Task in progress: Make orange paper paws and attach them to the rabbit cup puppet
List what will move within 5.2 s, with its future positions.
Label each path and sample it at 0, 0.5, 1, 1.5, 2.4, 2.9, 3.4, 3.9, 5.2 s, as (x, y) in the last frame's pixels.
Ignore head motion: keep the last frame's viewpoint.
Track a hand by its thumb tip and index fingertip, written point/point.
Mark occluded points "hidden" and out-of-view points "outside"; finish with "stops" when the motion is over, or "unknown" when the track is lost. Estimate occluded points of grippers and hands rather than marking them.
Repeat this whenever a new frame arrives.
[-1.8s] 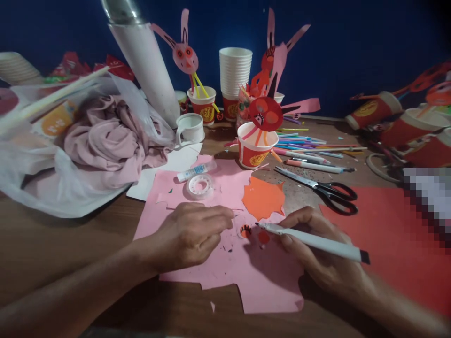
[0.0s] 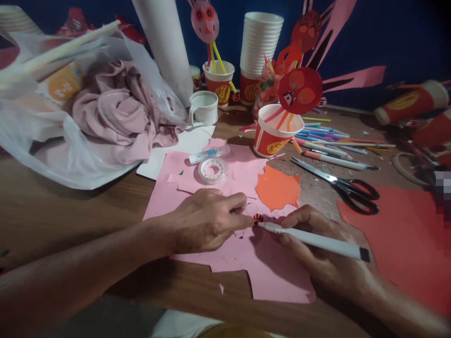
white marker pen with black tip: (315, 240) (311, 240) (318, 238) (321, 238) (338, 214) (343, 216) (355, 243) (346, 245) (348, 247)
left hand: (232, 219)/(248, 224) (232, 218)/(246, 224) (234, 219)/(246, 226) (233, 219)/(246, 225) (244, 238)/(258, 244) (256, 262)/(283, 254) (259, 261)/(278, 255) (269, 269)/(278, 257) (266, 266)/(273, 261)
right hand: (282, 229)/(283, 231) (280, 230)/(280, 231) (287, 228)/(289, 235) (289, 228)/(293, 235) (314, 205)/(309, 205) (314, 211)/(302, 202) (310, 226)/(305, 228) (300, 228)/(303, 239) (296, 233)/(298, 232)

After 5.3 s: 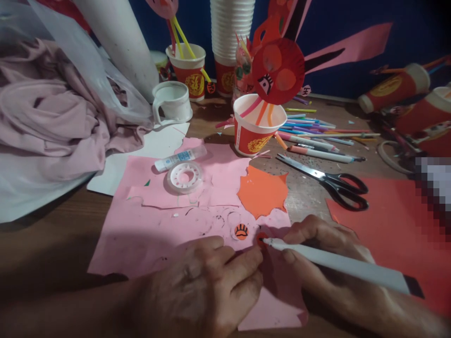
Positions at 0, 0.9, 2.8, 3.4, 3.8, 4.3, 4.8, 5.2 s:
white marker pen with black tip: (340, 264) (336, 266) (353, 266) (335, 253) (332, 250) (338, 250) (334, 256) (332, 257)
left hand: (249, 292)/(260, 281) (249, 292)/(255, 286) (242, 287)/(253, 285) (238, 284)/(256, 280) (236, 285)/(254, 281) (236, 285)/(254, 283) (237, 288)/(251, 286) (237, 288)/(249, 287)
right hand: (282, 247)/(284, 247) (281, 246)/(282, 249) (293, 247)/(297, 258) (286, 237)/(286, 233) (287, 236)/(277, 225) (285, 237)/(289, 247) (277, 239)/(280, 244) (278, 238)/(277, 243)

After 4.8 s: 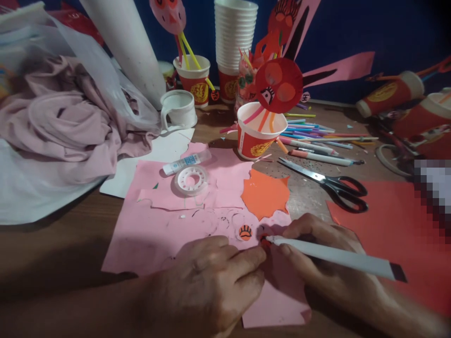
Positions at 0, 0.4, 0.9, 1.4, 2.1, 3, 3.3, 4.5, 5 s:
white marker pen with black tip: (335, 255) (333, 256) (338, 252) (340, 251) (343, 250) (343, 252) (345, 248) (343, 252) (347, 250)

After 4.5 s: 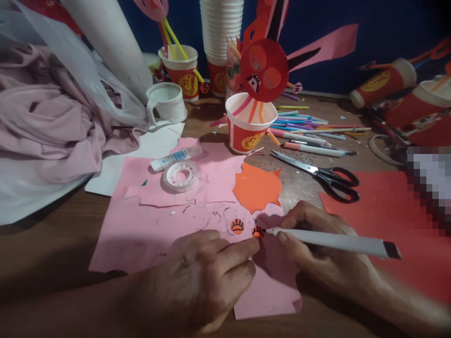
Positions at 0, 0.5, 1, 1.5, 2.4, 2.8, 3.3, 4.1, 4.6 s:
white marker pen with black tip: (333, 241) (336, 239) (331, 222) (324, 237) (334, 233) (340, 231) (358, 272) (333, 244) (322, 242)
left hand: (232, 273)/(245, 278) (232, 275)/(245, 278) (232, 276)/(245, 276) (232, 281)/(243, 282) (231, 277)/(240, 280) (230, 276)/(244, 277) (231, 274)/(245, 277) (233, 276)/(254, 274) (235, 277)/(253, 274)
right hand: (283, 230)/(286, 235) (283, 230)/(289, 237) (285, 212)/(286, 205) (278, 227)/(283, 236) unknown

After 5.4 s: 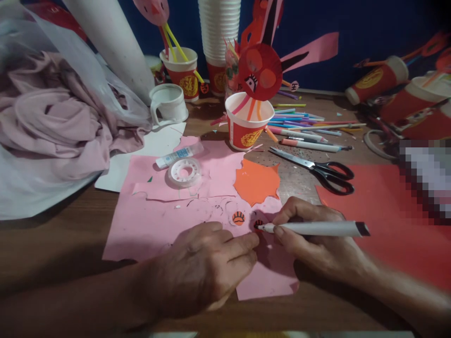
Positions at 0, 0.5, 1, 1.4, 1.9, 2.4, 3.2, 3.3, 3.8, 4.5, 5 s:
white marker pen with black tip: (314, 228) (315, 227) (317, 224) (319, 221) (329, 214) (325, 198) (339, 196) (342, 191) (308, 201) (290, 216) (289, 215)
left hand: (238, 263)/(254, 261) (237, 262)/(252, 262) (236, 262)/(250, 262) (235, 261)/(252, 261) (235, 260)/(251, 260) (240, 266)/(252, 261) (205, 188)/(221, 178) (209, 193)/(228, 174) (207, 204)/(223, 215) (230, 255)/(236, 231) (232, 249)/(235, 233)
right hand: (275, 227)/(280, 234) (277, 228)/(283, 235) (278, 225)/(285, 234) (281, 223)/(289, 232) (288, 215)/(295, 223) (290, 194)/(285, 189) (324, 187)/(317, 184) (322, 185)/(323, 184) (306, 200)/(284, 194) (272, 214)/(268, 220) (271, 215)/(266, 222)

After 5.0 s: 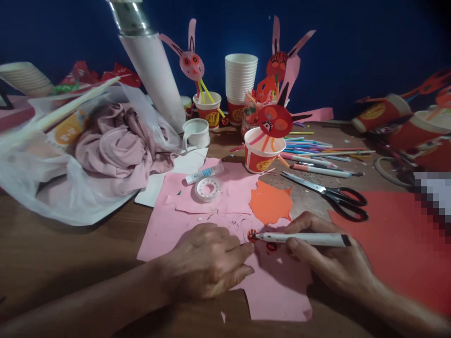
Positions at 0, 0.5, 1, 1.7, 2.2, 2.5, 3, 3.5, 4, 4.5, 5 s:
white marker pen with black tip: (303, 238) (302, 237) (301, 239) (301, 239) (305, 237) (309, 234) (323, 221) (356, 222) (364, 207) (341, 203) (323, 220)
black marker cap: hidden hidden hidden hidden hidden hidden hidden (223, 208) (236, 213) (249, 218) (256, 233)
left hand: (251, 267)/(252, 252) (250, 268)/(252, 253) (250, 266)/(252, 253) (250, 268)/(252, 254) (250, 267)/(252, 252) (250, 267)/(252, 252) (228, 245)/(242, 242) (235, 224)/(249, 191) (262, 197)/(260, 229) (245, 235)/(268, 211) (250, 250)/(276, 196)
right hand: (286, 237)/(282, 244) (286, 236)/(283, 241) (284, 237)/(280, 244) (282, 239)/(280, 242) (288, 236)/(288, 244) (292, 230)/(292, 237) (320, 221)/(304, 214) (349, 219)/(333, 213) (356, 203)/(346, 204) (360, 196)/(336, 200) (335, 213)/(326, 219)

